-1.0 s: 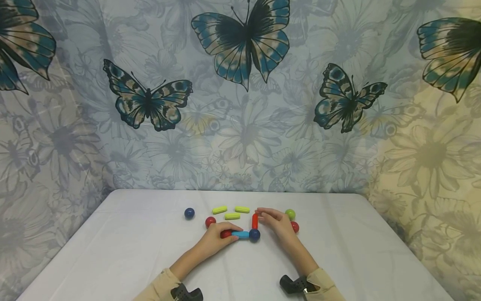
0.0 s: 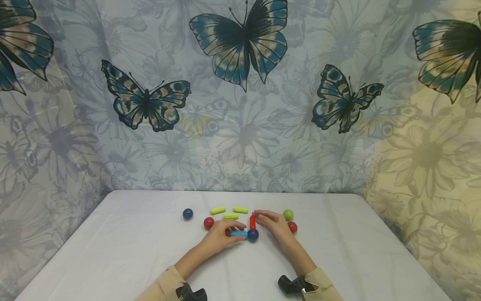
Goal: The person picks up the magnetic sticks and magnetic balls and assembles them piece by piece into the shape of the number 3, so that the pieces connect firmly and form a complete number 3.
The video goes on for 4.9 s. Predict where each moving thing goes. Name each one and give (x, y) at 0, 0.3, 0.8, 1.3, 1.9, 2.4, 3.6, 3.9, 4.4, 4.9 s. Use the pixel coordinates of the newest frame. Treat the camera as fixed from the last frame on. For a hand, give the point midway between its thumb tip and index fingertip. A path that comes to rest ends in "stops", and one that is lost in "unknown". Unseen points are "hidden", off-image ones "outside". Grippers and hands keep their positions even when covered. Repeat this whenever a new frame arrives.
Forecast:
green magnetic ball: (288, 215) (288, 215) (288, 215) (288, 215) (288, 215) (288, 215) (289, 215) (289, 212) (284, 207) (270, 205)
right hand: (263, 215) (263, 215) (263, 214) (266, 209) (283, 199) (290, 202) (294, 210) (294, 207) (288, 203) (275, 201)

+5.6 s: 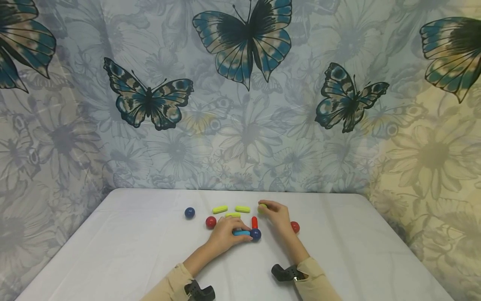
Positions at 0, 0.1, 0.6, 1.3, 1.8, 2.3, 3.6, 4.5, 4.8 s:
right hand: (267, 205) (266, 205) (262, 206) (260, 207) (260, 207) (259, 209) (256, 204) (250, 205) (249, 206)

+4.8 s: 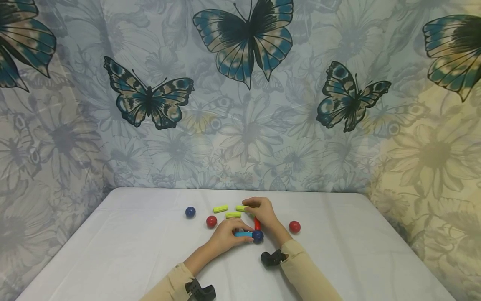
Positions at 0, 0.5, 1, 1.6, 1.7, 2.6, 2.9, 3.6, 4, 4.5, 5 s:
lime green magnetic stick: (243, 208) (243, 207) (244, 205) (249, 201) (250, 201) (253, 201) stops
right hand: (250, 206) (250, 207) (251, 203) (257, 200) (259, 200) (263, 200) (263, 200) (263, 200) (264, 201) stops

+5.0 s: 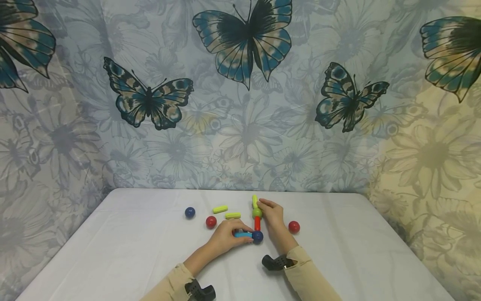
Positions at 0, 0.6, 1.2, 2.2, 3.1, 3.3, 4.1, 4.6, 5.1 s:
red magnetic ball: (294, 227) (294, 227) (294, 227) (294, 227) (294, 227) (294, 227) (293, 225) (290, 222) (284, 216)
right hand: (265, 202) (266, 201) (269, 199) (283, 205) (296, 216) (297, 220) (298, 224) (296, 221) (290, 215)

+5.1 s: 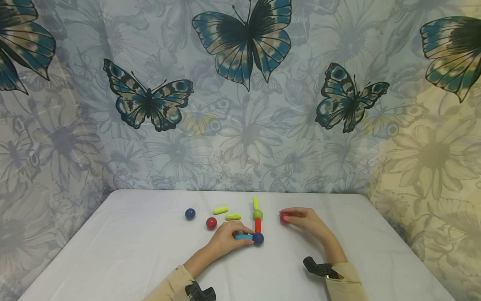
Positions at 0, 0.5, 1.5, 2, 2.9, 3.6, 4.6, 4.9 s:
red magnetic ball: (285, 217) (277, 213) (269, 204) (263, 195) (258, 191) (256, 192) (257, 196) (256, 197)
left hand: (260, 239) (261, 238) (264, 222) stops
right hand: (290, 216) (283, 210) (276, 200) (269, 192) (264, 188) (262, 189) (264, 194) (263, 195)

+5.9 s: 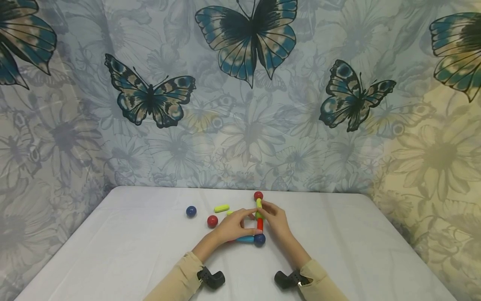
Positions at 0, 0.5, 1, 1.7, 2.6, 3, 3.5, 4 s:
lime green magnetic stick: (222, 208) (222, 208) (222, 208) (222, 208) (223, 207) (223, 206) (226, 205) (234, 201)
left hand: (266, 221) (263, 218) (246, 203) (229, 206) (226, 209) (227, 208) (230, 207) (238, 202)

